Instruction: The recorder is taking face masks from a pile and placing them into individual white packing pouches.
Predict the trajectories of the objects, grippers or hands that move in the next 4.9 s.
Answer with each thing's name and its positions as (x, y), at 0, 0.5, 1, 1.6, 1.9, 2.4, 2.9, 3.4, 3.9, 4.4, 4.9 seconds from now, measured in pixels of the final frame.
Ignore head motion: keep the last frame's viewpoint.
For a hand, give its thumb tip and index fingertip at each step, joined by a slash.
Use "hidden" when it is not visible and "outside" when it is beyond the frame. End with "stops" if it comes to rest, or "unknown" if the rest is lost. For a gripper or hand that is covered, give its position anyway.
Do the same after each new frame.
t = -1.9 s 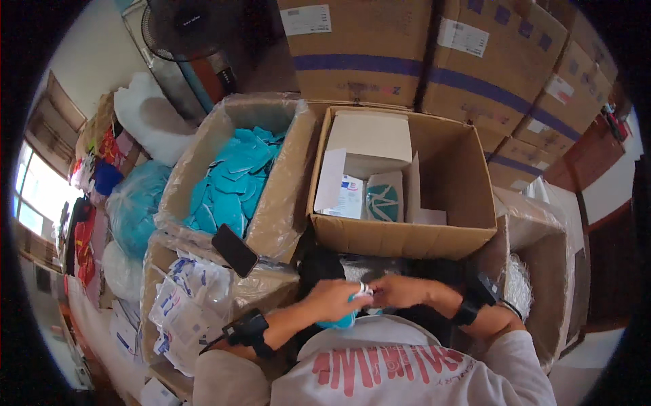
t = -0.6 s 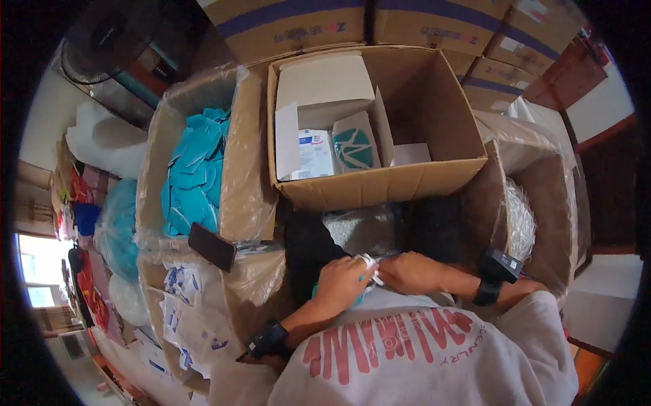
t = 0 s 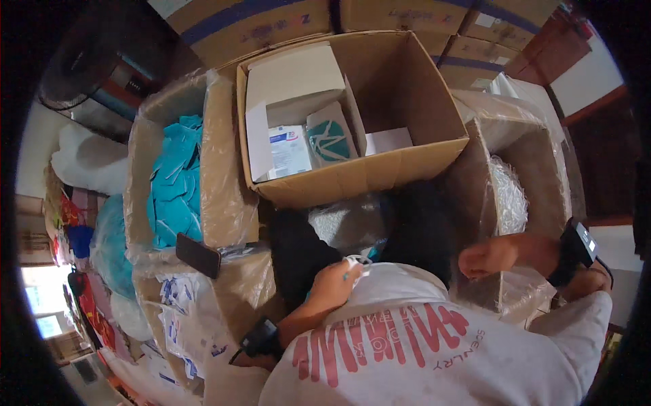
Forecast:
stack of teal face masks: (351, 272) (305, 280) (275, 261) (278, 255) (285, 256) (268, 192) (279, 189) (279, 201) (284, 163) (274, 156) (230, 115)
bunch of white mask straps: (357, 263) (315, 249) (329, 238) (316, 251) (312, 251) (243, 251) (306, 192) (302, 181) (255, 286) (297, 164) (378, 289)
left hand: (359, 270)/(358, 269) (305, 231)/(313, 235) (248, 207)/(265, 223) (247, 187)/(257, 210) (256, 195)/(264, 214) (249, 140)/(260, 152) (208, 128)/(242, 148) (243, 158)/(269, 171) (227, 115)/(256, 133) (233, 92)/(257, 114) (194, 95)/(213, 100)
right hand: (456, 267)/(458, 275) (359, 218)/(357, 204) (364, 222)/(356, 220) (315, 233)/(305, 227) (308, 247)/(301, 249) (225, 264)/(240, 278) (311, 130)/(293, 161) (298, 198)/(283, 204) (238, 306)/(257, 300) (284, 170)/(301, 194) (412, 202)/(411, 217)

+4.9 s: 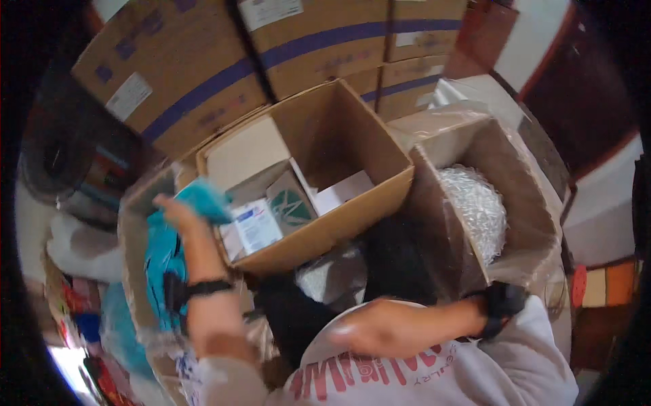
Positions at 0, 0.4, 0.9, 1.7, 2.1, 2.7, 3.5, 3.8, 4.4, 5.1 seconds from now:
stack of teal face masks: (204, 202) (227, 252) hidden hidden hidden hidden hidden hidden hidden hidden
white mask pouch: (290, 201) (290, 201) (290, 201) (282, 204) (275, 208) (354, 192) (388, 206) (395, 211) (382, 197) (326, 245)
white mask pouch: hidden hidden hidden (275, 173) (275, 173) (275, 173) (292, 215) (296, 206) (243, 184) (269, 277)
left hand: (171, 189)/(188, 190) (174, 226)/(198, 228) (134, 202)/(133, 205) (290, 204)/(271, 195) (258, 202)/(263, 201) (291, 176)/(311, 175) (292, 225)/(286, 227) (295, 218)/(291, 223) (247, 195)/(244, 195) (301, 244)/(300, 228)
right hand: (355, 255)/(362, 267) (491, 164)/(493, 164) (405, 199)/(404, 192) (393, 235)/(391, 229) (378, 225)/(375, 223) (374, 180)/(369, 177) (405, 195)/(400, 194) (412, 201)/(407, 199) (406, 186)/(396, 186) (353, 219)/(355, 202)

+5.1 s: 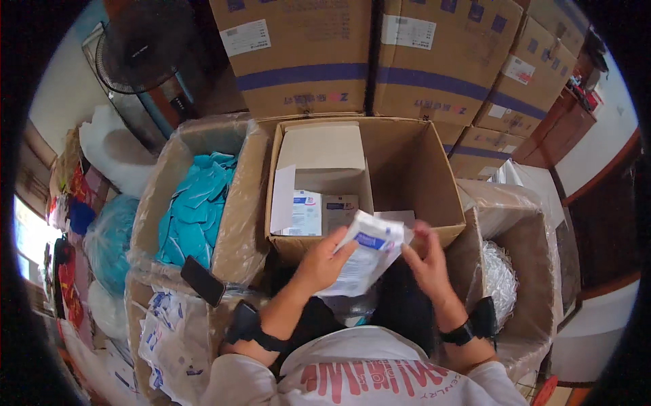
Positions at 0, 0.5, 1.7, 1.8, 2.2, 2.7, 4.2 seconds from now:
white mask pouch: (373, 255) (320, 314) (314, 296) (313, 295) (308, 294) (322, 304) (304, 290)
white mask pouch: (361, 255) (315, 322) (301, 306) (303, 305) (299, 301) (312, 311) (289, 302)
left hand: (353, 245)/(356, 231) (352, 295)/(344, 291) (297, 266)/(300, 263) (300, 267)/(303, 264) (298, 267)/(301, 262) (299, 270)/(301, 263) (278, 272)/(285, 259)
right hand: (406, 242)/(412, 229) (365, 300)/(374, 296) (350, 296)/(347, 286) (341, 290)/(338, 281) (330, 287)/(330, 281) (332, 278)/(332, 274) (334, 261)/(326, 253)

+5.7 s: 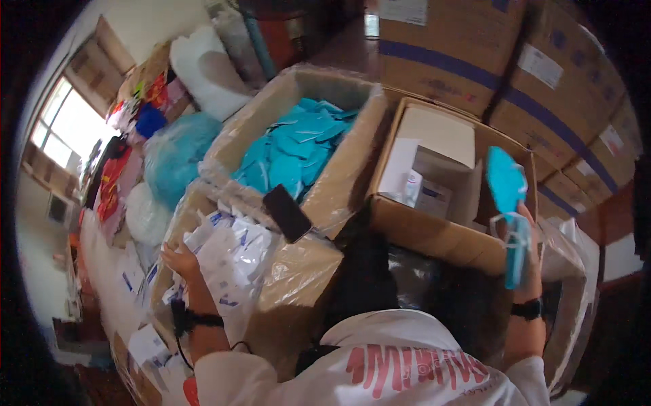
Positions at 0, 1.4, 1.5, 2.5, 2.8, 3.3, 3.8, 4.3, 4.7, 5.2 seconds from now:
stack of teal face masks: (508, 198) (413, 190) (413, 207) (432, 218) (440, 227) (450, 228) (428, 254) (370, 207) (349, 199) (404, 284)
bunch of white mask straps: hidden hidden hidden hidden hidden hidden hidden (426, 230) (406, 226) (418, 258)
left hand: (178, 243)/(168, 240) (418, 204)/(415, 201) (417, 219)/(413, 212) (435, 208)/(428, 203) (460, 201)/(452, 192) (459, 204)/(466, 190) (469, 199)/(453, 206) (401, 150)/(389, 166) (385, 152)/(376, 155) (435, 253)/(444, 250)
right hand: (518, 203)/(509, 205) (504, 237)/(489, 236) (504, 239)/(488, 238) (472, 225)/(474, 208) (453, 224)/(445, 222) (462, 227)/(458, 218) (441, 247)/(439, 243) (462, 252)/(450, 263) (447, 254)/(435, 263) (433, 262)/(428, 259)

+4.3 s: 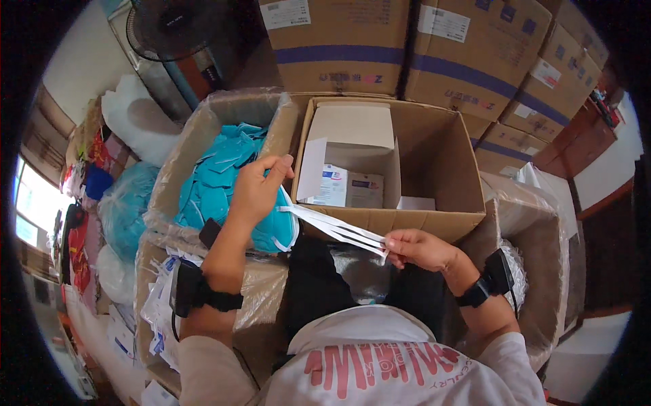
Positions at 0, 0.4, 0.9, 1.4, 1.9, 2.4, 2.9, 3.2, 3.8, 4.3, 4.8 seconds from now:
stack of teal face masks: (273, 222) (251, 220) (332, 287) (324, 273) (316, 258) (297, 190) (258, 185) (315, 288) (326, 321) (313, 308) (308, 278)
bunch of white mask straps: (338, 229) (315, 231) (339, 258) (369, 322) (323, 274) (320, 254) (318, 228) (344, 257) (345, 304) (323, 289) (332, 288)
left hand: (286, 159)/(284, 176) (271, 166)/(269, 170) (352, 251)/(364, 244) (373, 332)/(369, 332) (314, 194)/(323, 211) (280, 99)/(296, 115) (257, 129)/(260, 142) (348, 272)/(347, 262) (351, 313)/(339, 307) (330, 301)/(323, 294) (345, 229)/(335, 244)
right hand: (388, 241)/(380, 254) (371, 246)/(363, 258) (356, 259)/(355, 255) (390, 336)/(388, 333) (443, 220)/(434, 235) (339, 228)/(330, 265) (354, 253)/(355, 269) (351, 253)/(359, 267) (365, 317)/(375, 317) (437, 284)/(436, 298) (379, 245)/(377, 233)

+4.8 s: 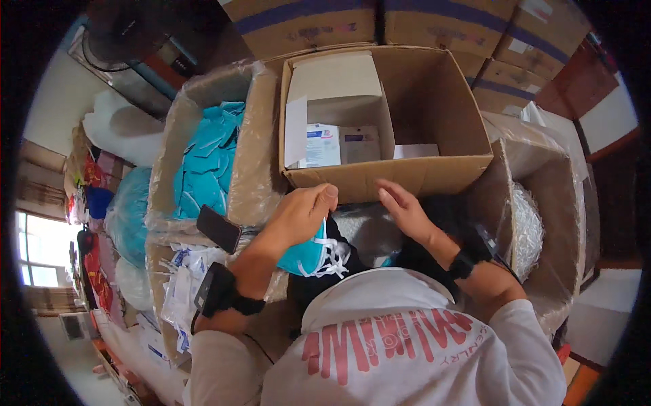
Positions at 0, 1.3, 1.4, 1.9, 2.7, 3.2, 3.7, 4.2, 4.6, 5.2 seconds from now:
stack of teal face masks: (304, 251) (322, 140) (320, 142) (318, 157) (259, 165) hidden hidden hidden hidden hidden
bunch of white mask straps: (332, 258) (354, 170) (349, 158) (353, 159) (603, 168) hidden hidden hidden hidden hidden
stack of white mask pouches: (321, 145) (321, 145) (321, 145) (321, 145) (321, 145) (321, 145) (315, 154) (317, 149) (320, 147) (362, 161)
left hand: (335, 190)/(329, 208) (255, 74)/(285, 96) (255, 80)/(287, 99) (270, 106)/(296, 125) (199, 140)/(222, 148) (321, 115)/(324, 118) (339, 169)/(336, 166) (330, 161)/(333, 156) (322, 151)/(325, 150) (343, 145)/(340, 129)
right hand: (381, 201)/(378, 189) (379, 83)/(351, 96) (356, 112)/(334, 123) (346, 170)/(338, 157) (586, 176)/(583, 174) (508, 192)/(507, 193) (452, 195)/(450, 194) (444, 192)/(441, 192) (449, 208)/(448, 207) (413, 148)/(407, 135)

